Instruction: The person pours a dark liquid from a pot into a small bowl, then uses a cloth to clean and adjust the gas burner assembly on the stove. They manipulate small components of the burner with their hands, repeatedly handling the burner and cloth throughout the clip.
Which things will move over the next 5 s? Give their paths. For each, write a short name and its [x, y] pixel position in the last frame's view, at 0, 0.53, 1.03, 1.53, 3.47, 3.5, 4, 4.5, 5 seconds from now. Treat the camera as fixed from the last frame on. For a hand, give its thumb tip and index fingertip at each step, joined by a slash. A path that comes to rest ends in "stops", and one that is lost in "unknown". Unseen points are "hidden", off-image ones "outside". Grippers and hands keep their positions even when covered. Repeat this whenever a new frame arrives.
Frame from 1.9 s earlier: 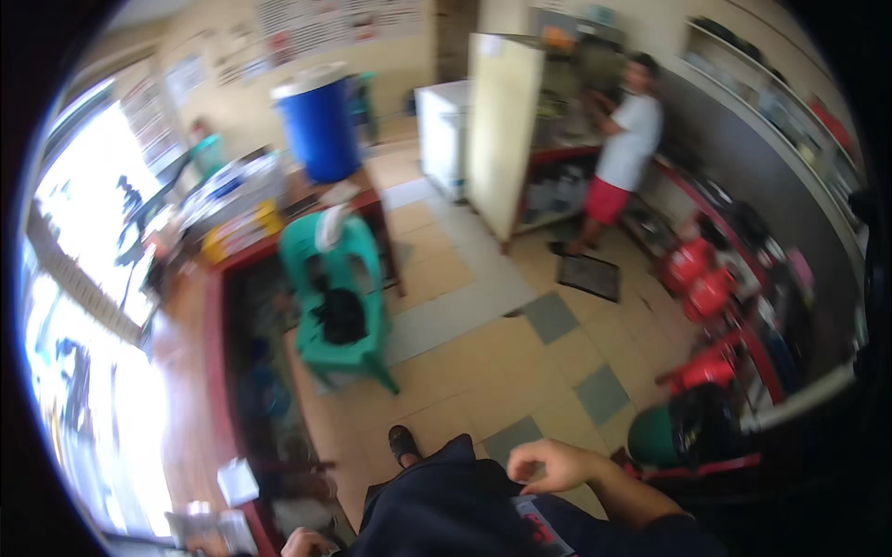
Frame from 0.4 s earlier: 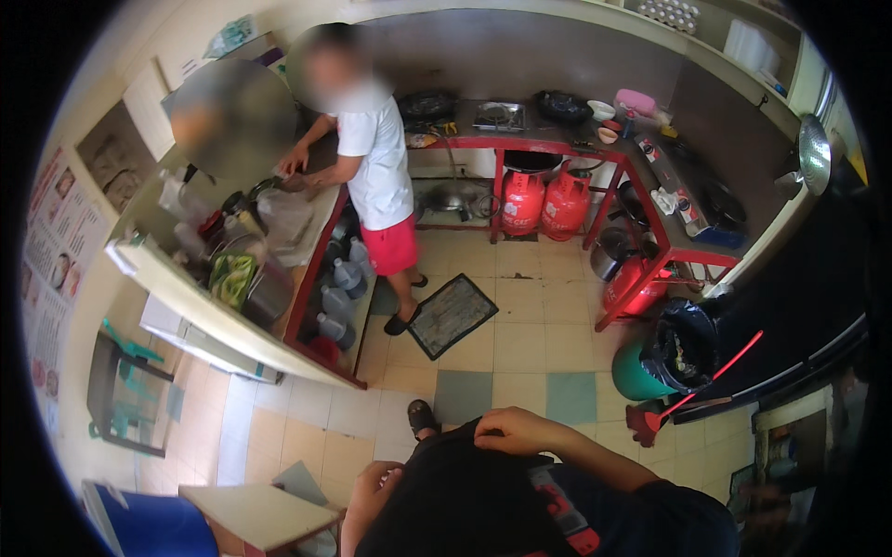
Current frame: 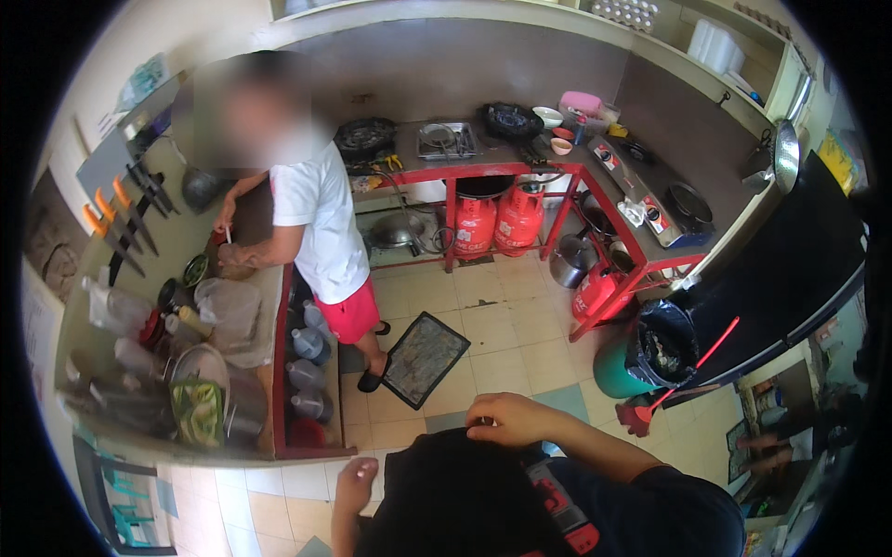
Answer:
green and black pot holder: [198, 411] [198, 411] [198, 411] [198, 411] [198, 411] [198, 413] [253, 359] [308, 311] [357, 272]
white quilted pot holder with dark trim: hidden hidden [286, 79] [286, 79] [437, 159] [437, 159] [420, 157] [466, 180] [512, 165]
left hand: [373, 466]/[373, 464] [411, 414]/[408, 421] [403, 311]/[405, 322] [345, 79]/[350, 81] [275, 253]/[277, 262] [242, 291]/[243, 306] [191, 425]/[195, 447] [220, 323]/[214, 339] [412, 172]/[408, 174]
right hand: [474, 436]/[475, 429] [532, 227]/[533, 222] [500, 227]/[501, 231] [492, 173]/[491, 175] [452, 155]/[452, 155] [452, 157]/[453, 156] [449, 177]/[449, 181] [474, 190]/[473, 195] [544, 149]/[521, 158]

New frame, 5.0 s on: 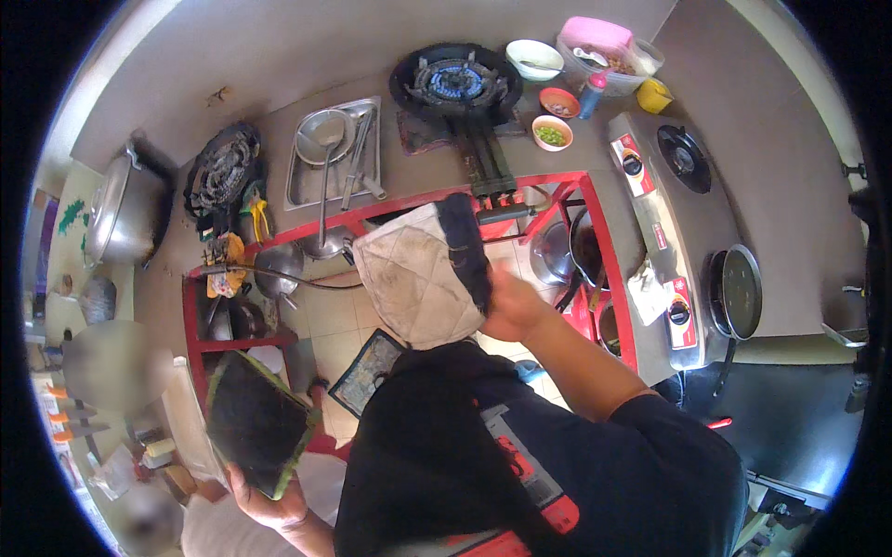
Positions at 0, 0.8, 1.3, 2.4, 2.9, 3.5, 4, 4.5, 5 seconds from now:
green and black pot holder: [258, 422] [352, 356] [337, 340] [409, 288] [412, 300] [421, 347] [387, 412] [361, 430] [386, 378]
white quilted pot holder with dark trim: [422, 272] [347, 310] [360, 323] hidden hidden [497, 257] [471, 329] [466, 351] [535, 345]
large metal wok of dark liquid: [407, 215] [407, 215] [407, 215] [414, 241] [432, 239] [441, 255] [406, 321] [386, 343] [436, 288]
left hand: [229, 468]/[229, 430] [296, 401]/[322, 378] [304, 344]/[323, 330] [380, 247]/[386, 244] [385, 250]/[389, 248] [399, 305]/[401, 300] [367, 388]/[367, 379] [340, 417]/[341, 408] [356, 358]/[361, 348]
right hand: [489, 253]/[437, 265] [340, 357]/[331, 307] [368, 320]/[364, 302] [504, 214]/[502, 216] [505, 216]/[504, 218] [510, 248]/[511, 249] [479, 320]/[476, 317] [476, 337]/[472, 331] [542, 295]/[538, 295]

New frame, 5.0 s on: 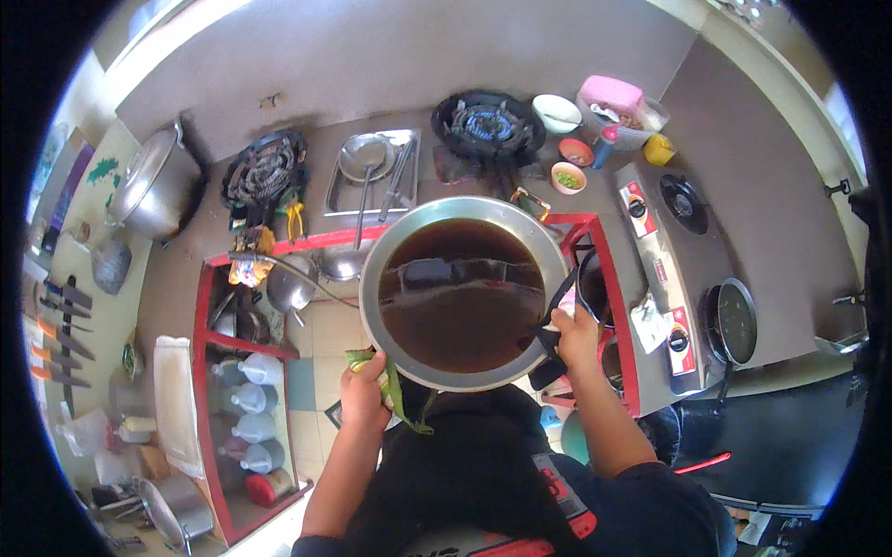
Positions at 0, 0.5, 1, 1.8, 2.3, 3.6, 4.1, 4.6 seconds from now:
green and black pot holder: [394, 390] [421, 252] [447, 173] [453, 161] [450, 165] [458, 226] [451, 230] [372, 362]
white quilted pot holder with dark trim: [555, 331] [570, 215] [557, 151] [555, 144] [572, 155] [517, 214] [530, 188] [376, 389]
large metal wok of dark liquid: [463, 292] [492, 165] [493, 116] stops
left hand: [379, 350]/[383, 343] [408, 210]/[412, 210] [434, 145]/[435, 149] [443, 133]/[445, 140] [430, 136]/[434, 148] [454, 196]/[443, 207] [428, 192]/[440, 202] [345, 370]/[351, 361]
right hand: [556, 310]/[552, 312] [571, 195]/[566, 195] [555, 135]/[555, 138] [553, 129]/[550, 135] [575, 133]/[571, 139] [512, 210]/[520, 213] [528, 203]/[531, 189] [453, 342]/[455, 338]

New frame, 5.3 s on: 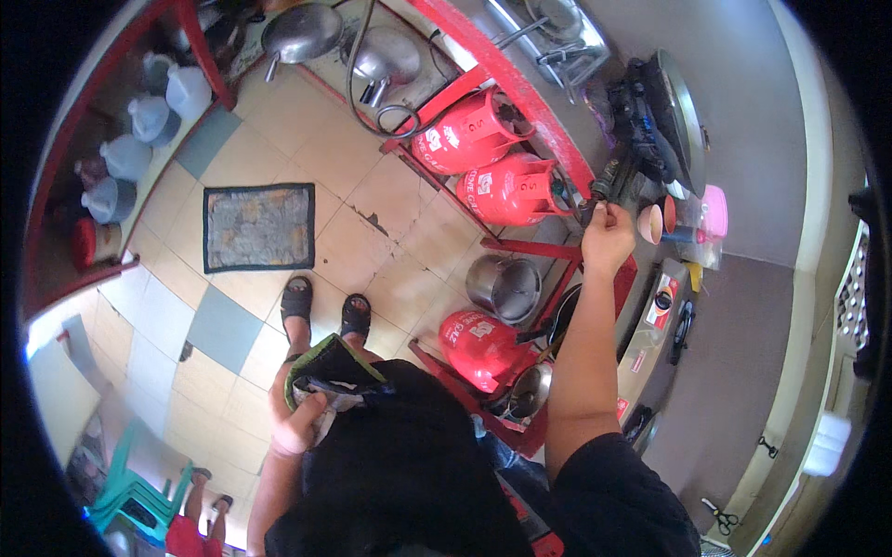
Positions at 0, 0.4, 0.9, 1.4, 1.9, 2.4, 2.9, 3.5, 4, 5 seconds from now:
green and black pot holder: [332, 363] [314, 379] [310, 383] [304, 374] [196, 356] [168, 81] outside hidden hidden hidden
white quilted pot holder with dark trim: [332, 398] [324, 409] [320, 412] [325, 405] [249, 372] [169, 154] [219, 31] hidden hidden hidden
left hand: [318, 401]/[318, 363] [307, 414]/[303, 382] [301, 418]/[298, 386] [304, 414]/[297, 375] [213, 426]/[202, 358] [98, 178]/[137, 141] [168, 13]/[176, 2] unknown
right hand: [600, 204]/[606, 207] [604, 194]/[608, 202] [605, 194]/[609, 204] [605, 201]/[607, 205] [426, 333]/[428, 304] [167, 151]/[181, 124] [266, 3]/[286, 2] [376, 30]/[384, 45] [347, 133]/[356, 148] [323, 146]/[329, 162]

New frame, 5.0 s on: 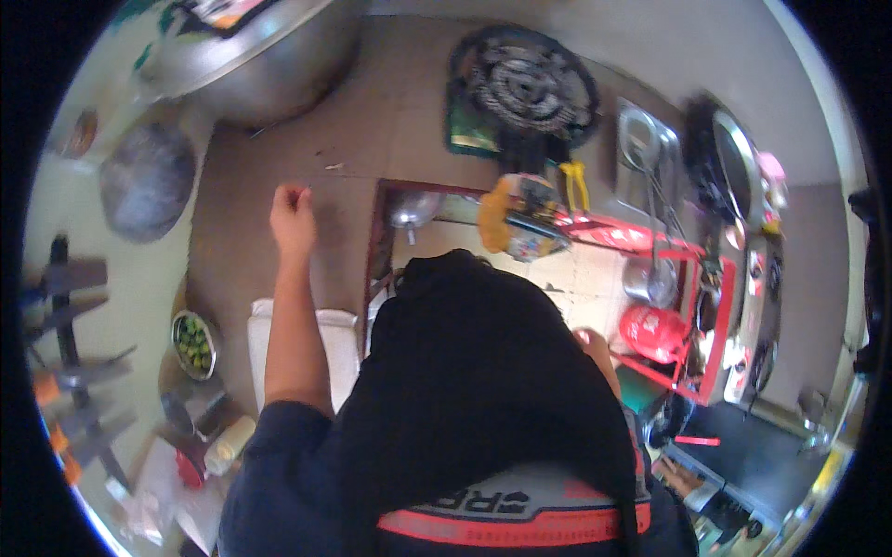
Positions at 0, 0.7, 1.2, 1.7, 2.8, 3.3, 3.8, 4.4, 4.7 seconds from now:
yellow patterned cloth: [519, 219] [519, 219] [519, 219] [510, 218] [308, 232] [440, 229] [534, 238] [572, 239] [572, 235]
black gas valve assembly with hose: [532, 223] [532, 223] [532, 223] [532, 221] [552, 238] [558, 225] [559, 240] [585, 258] [584, 246]
thin wire cleaning pin: hidden [516, 262] [588, 231] hidden hidden hidden hidden [656, 222] [615, 241]
left hand: [309, 192]/[303, 192] [508, 263]/[502, 252] [474, 224]/[467, 222] [491, 223]/[490, 223] [345, 234]/[334, 228] [422, 205]/[431, 199] [532, 247]/[531, 213] [541, 276]/[556, 249] [549, 273]/[561, 248]
right hand: [572, 332]/[573, 333] [526, 262]/[523, 253] [598, 228]/[594, 224] [539, 240]/[549, 220] [562, 253]/[572, 233] [565, 245]/[577, 223] [562, 262]/[571, 241] [666, 225]/[652, 216] [632, 247]/[621, 233]

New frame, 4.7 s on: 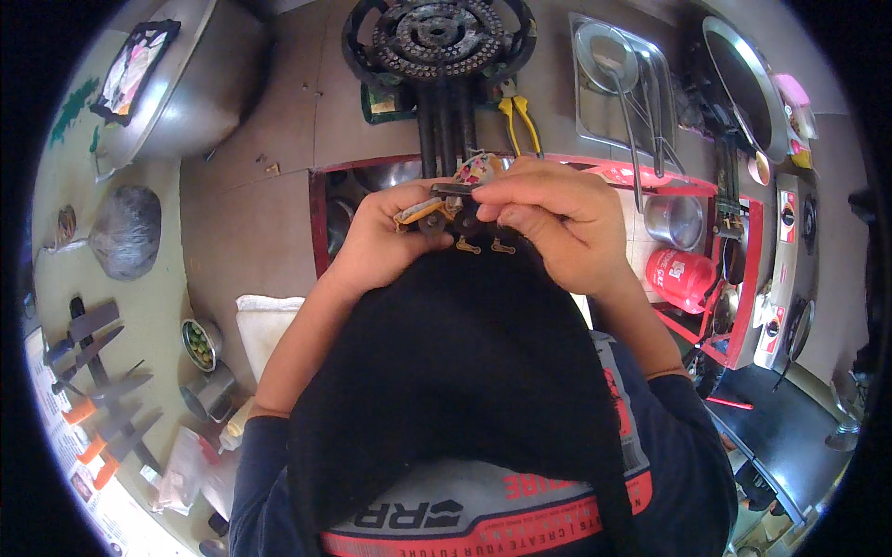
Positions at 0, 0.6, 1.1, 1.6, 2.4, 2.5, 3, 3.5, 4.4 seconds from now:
yellow patterned cloth: [443, 199] [450, 207] [446, 211] [434, 216] [434, 198] [437, 200] [450, 235] [448, 254] [530, 293]
black gas valve assembly with hose: [463, 210] [464, 220] [463, 223] [467, 229] [461, 223] [463, 226] [466, 197] [469, 210] [527, 236]
thin wire cleaning pin: [472, 203] [464, 227] [453, 231] [443, 219] [443, 224] [447, 225] [494, 233] [508, 306] [687, 306]
left hand: [447, 243]/[455, 213] [449, 249]/[467, 220] [451, 252]/[465, 226] [457, 252]/[471, 212] [459, 254]/[466, 191] [459, 259]/[470, 196] [443, 237]/[447, 194] [446, 248]/[452, 203] [523, 287]/[525, 241]
right hand: [505, 206]/[482, 190] [487, 247]/[482, 230] [478, 251]/[470, 234] [467, 215]/[452, 208] [466, 218]/[456, 211] [470, 219]/[461, 215] [510, 236]/[508, 217] [535, 310]/[543, 305] [673, 319]/[689, 291]

